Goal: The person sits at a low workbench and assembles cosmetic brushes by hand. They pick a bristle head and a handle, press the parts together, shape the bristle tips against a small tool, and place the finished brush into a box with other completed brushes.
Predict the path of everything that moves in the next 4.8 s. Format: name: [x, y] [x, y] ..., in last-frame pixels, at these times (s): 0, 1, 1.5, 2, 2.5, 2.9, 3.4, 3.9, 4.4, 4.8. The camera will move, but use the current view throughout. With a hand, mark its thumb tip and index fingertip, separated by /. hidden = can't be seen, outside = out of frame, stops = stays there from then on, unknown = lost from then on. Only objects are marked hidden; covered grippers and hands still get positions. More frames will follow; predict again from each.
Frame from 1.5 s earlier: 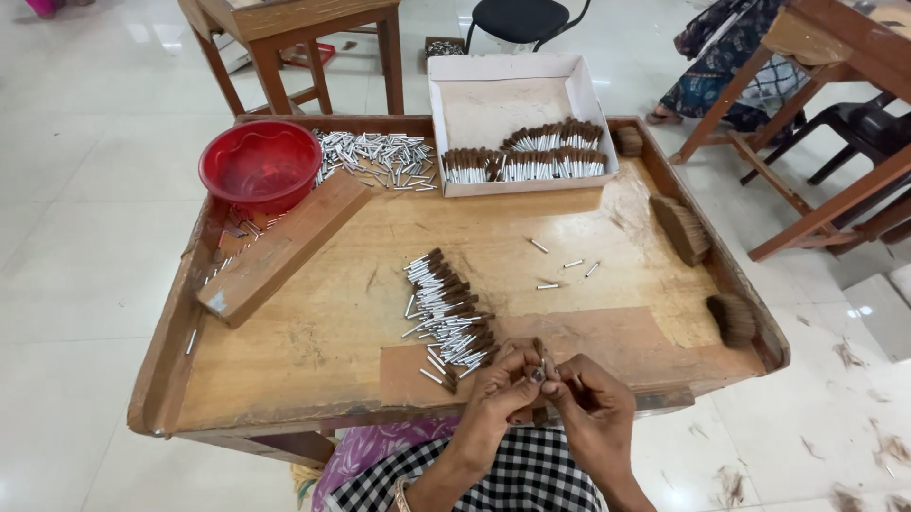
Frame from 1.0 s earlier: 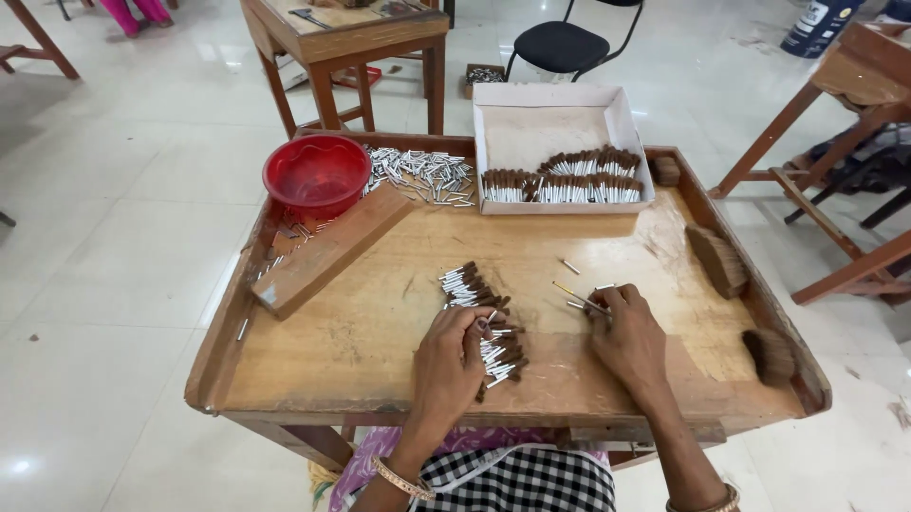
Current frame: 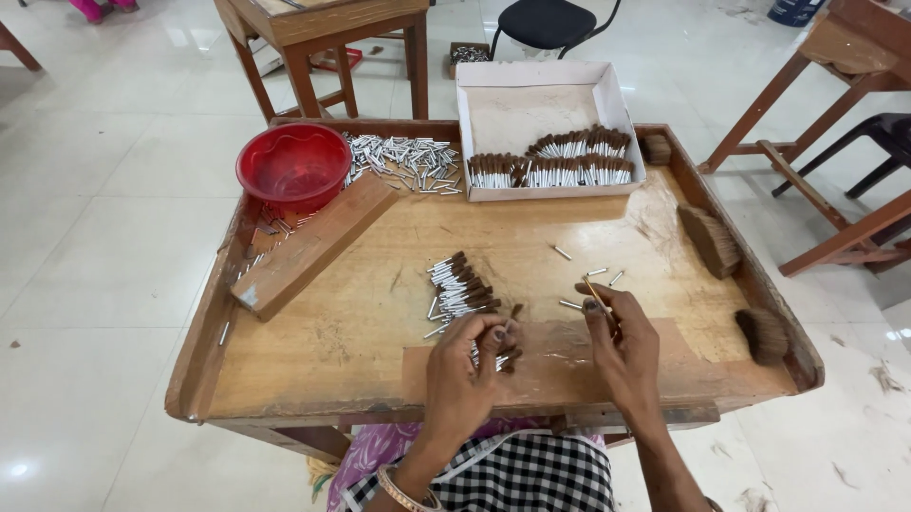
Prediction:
thin yellow-tipped stick tool: [599, 299] [583, 345] [573, 362] [582, 374] [590, 387] [605, 265] [583, 355] [577, 362] [580, 321] [582, 295]
single brush head with silver ferrule: [569, 303] [526, 344] [534, 350] [573, 374] [556, 358] [506, 318] hidden hidden hidden hidden
single brush head with silver ferrule: [616, 277] [616, 277] [616, 277] [616, 277] [616, 277] [613, 284] [540, 341] [529, 342] [570, 361] [554, 353]
left hand: [500, 329]/[509, 326] [540, 349]/[537, 342] [541, 353]/[543, 344] [556, 394]/[573, 381] [557, 365]/[567, 364] [505, 329]/[512, 305] [543, 342]/[541, 337] [539, 345]/[536, 343] [553, 373]/[561, 363] [561, 371]/[565, 370]
right hand: [589, 305]/[584, 285] [594, 363]/[594, 344] [588, 371]/[579, 358] [580, 373]/[576, 368] [568, 372]/[563, 373] [627, 291]/[617, 274] [589, 367]/[589, 339] [607, 372]/[594, 359] [585, 363]/[582, 346] [586, 362]/[571, 351]

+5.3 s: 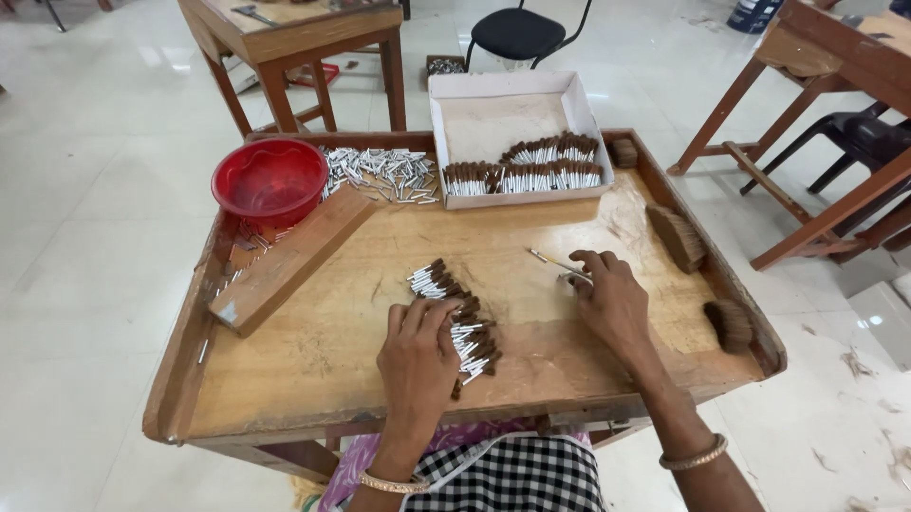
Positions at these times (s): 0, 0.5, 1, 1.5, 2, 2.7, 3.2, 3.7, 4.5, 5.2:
thin yellow-tipped stick tool: [561, 266] [559, 325] [546, 352] [548, 358] [550, 363] [523, 333] [539, 347] [580, 354] [549, 383] [718, 448]
single brush head with silver ferrule: [567, 276] [533, 339] [499, 341] [537, 362] [515, 351] hidden hidden hidden hidden hidden
single brush head with silver ferrule: [538, 256] [538, 256] [538, 256] [538, 256] [538, 256] [509, 300] [489, 330] [523, 347] [513, 358] hidden
left hand: [451, 320]/[459, 303] [522, 333]/[522, 330] [510, 343]/[507, 341] [529, 372]/[537, 364] [522, 356]/[529, 359] [513, 336]/[519, 318] [499, 337]/[495, 336] [516, 357]/[520, 344] [520, 366]/[522, 371] [619, 467]/[617, 441]
right hand: [582, 278]/[575, 265] [556, 339]/[551, 314] [569, 359]/[555, 346] [547, 360]/[542, 357] [526, 363]/[527, 365] [554, 323]/[536, 310] [568, 360]/[551, 342] [556, 351]/[549, 338] [529, 371]/[529, 378] [722, 465]/[710, 459]

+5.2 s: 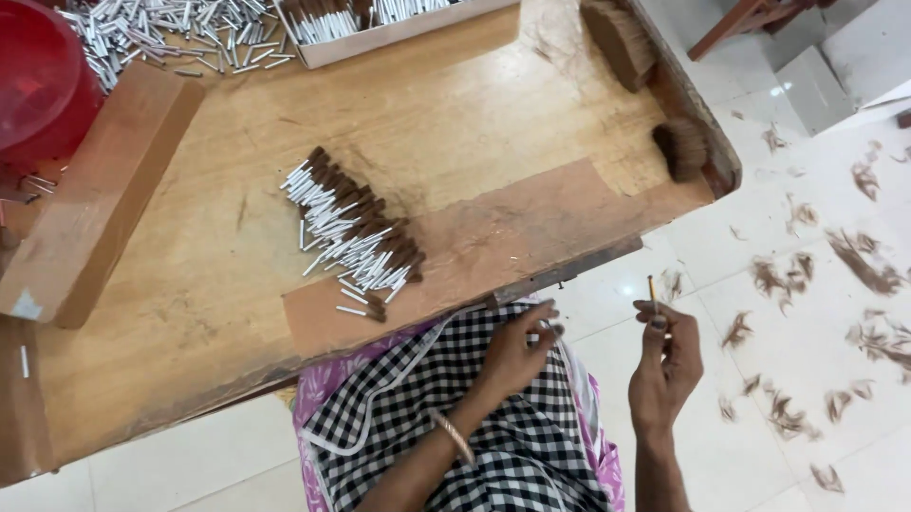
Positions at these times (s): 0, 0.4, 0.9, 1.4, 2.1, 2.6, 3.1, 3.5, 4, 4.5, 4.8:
thin yellow-tipped stick tool: [653, 299] [647, 305] [526, 294] hidden hidden hidden hidden hidden hidden hidden hidden
small wooden drawer: [567, 272] [560, 272] [533, 296] [499, 273] stops
large bunch of brush heads: [367, 253] [367, 253] [367, 253] [367, 253] [374, 232] [362, 244] [340, 232] [365, 235] stops
small bunch of brush heads: [319, 186] [319, 186] [319, 186] [319, 186] [319, 186] [319, 186] [319, 186] [319, 186] [319, 186] [294, 159] [298, 159]
left hand: [559, 330]/[556, 304] [554, 296]/[563, 298] [552, 338]/[556, 342] [442, 356]/[447, 337] [387, 309]/[384, 291] [315, 279]/[291, 259] [271, 268]/[263, 262] [347, 243]/[339, 234] [298, 220]/[288, 208] [318, 217]/[304, 173] [279, 229]/[263, 188]
right hand: [658, 315]/[646, 310] [670, 326]/[662, 308] [577, 290]/[565, 260] [429, 276]/[414, 260] [427, 255]/[402, 243] [427, 228]/[408, 203] [348, 264]/[329, 201] [506, 207]/[501, 177] [430, 226]/[414, 207] [416, 197]/[393, 178] [408, 208]/[383, 157]

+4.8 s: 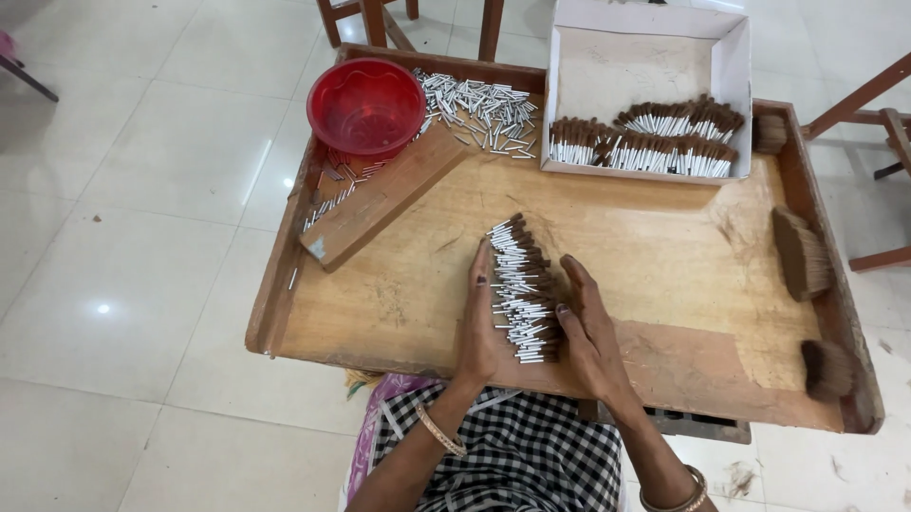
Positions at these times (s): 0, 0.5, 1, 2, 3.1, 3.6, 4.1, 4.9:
left hand: [470, 284]/[464, 243] [474, 274]/[481, 231] [471, 280]/[489, 235] [464, 278]/[481, 243] [457, 235]/[462, 201] [457, 228]/[479, 198] [458, 232]/[464, 198] [469, 223]/[486, 193]
right hand: [565, 306]/[565, 259] [554, 285]/[548, 264] [556, 288]/[551, 242] [613, 297]/[608, 261] [566, 229]/[552, 196] [522, 282]/[515, 262] [493, 242]/[484, 212] [518, 309]/[510, 280]

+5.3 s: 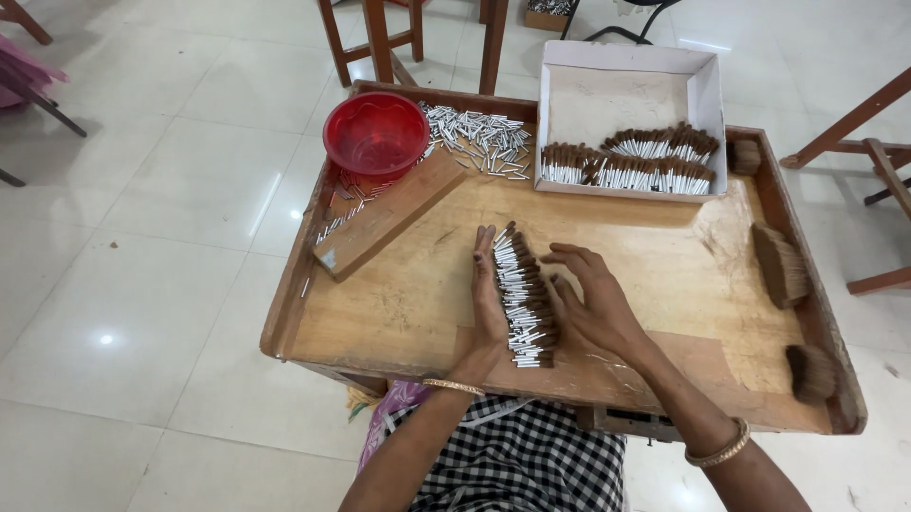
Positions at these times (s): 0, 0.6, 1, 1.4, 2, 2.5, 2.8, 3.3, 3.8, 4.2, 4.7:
large bunch of brush heads: [530, 319] [542, 329] [543, 324] [542, 326] [543, 329] [537, 322] [542, 311] [552, 306] [539, 324] [511, 269] [467, 260]
small bunch of brush heads: [511, 250] [521, 268] [531, 266] [531, 265] [531, 268] [531, 262] [522, 272] stops
left hand: [473, 256]/[491, 226] [486, 266]/[501, 235] [490, 304]/[505, 265] [496, 305]/[512, 266] [502, 303]/[516, 265] [504, 307]/[519, 268] [528, 308]/[529, 268] [530, 309]/[537, 269] [370, 305]/[400, 282] [359, 319]/[396, 299] [339, 326]/[382, 312]
right hand: [554, 284]/[546, 264] [530, 293]/[526, 252] [558, 328]/[568, 266] [549, 318]/[550, 301] [556, 331]/[567, 272] [566, 354]/[537, 293] [557, 349]/[542, 323] [545, 339]/[522, 315] [544, 347]/[531, 313] [521, 292]/[516, 281] [459, 274]/[456, 252]

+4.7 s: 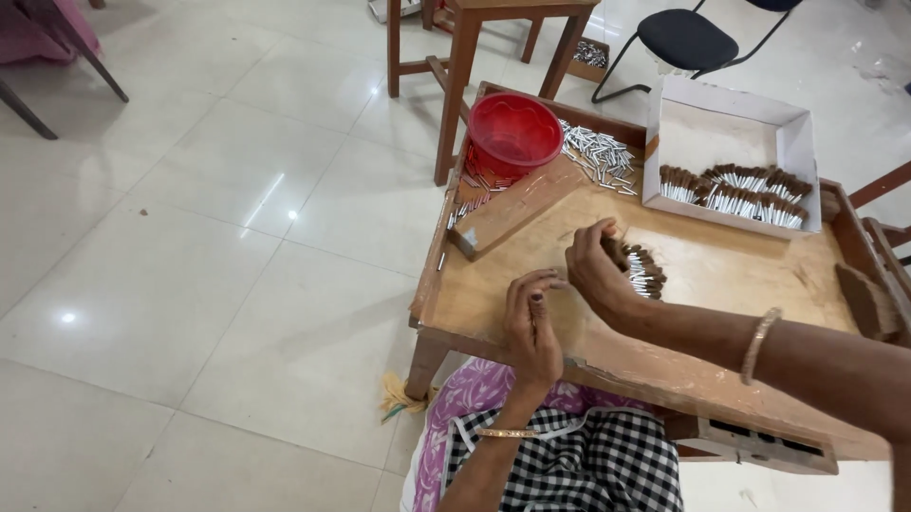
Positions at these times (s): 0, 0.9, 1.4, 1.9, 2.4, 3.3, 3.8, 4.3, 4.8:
small wooden drawer: [762, 444] [694, 304] [796, 424] stops
large bunch of brush heads: [609, 252] [663, 181] [678, 271] hidden hidden hidden hidden [732, 386] [740, 383]
left hand: [534, 291]/[562, 285] [683, 356]/[694, 331] [687, 319]/[709, 323] [832, 302]/[789, 224] [847, 337]/[799, 253] [830, 321]/[784, 245] [846, 355]/[813, 276] [723, 258]/[686, 201] [747, 375]/[757, 359]
right hand: [597, 265]/[600, 243] [681, 190]/[685, 175] [663, 288]/[659, 266] [667, 341]/[670, 317] [632, 367]/[634, 355] [622, 386]/[628, 350] [627, 380]/[645, 340] [688, 389]/[698, 375] [699, 382]/[715, 326]

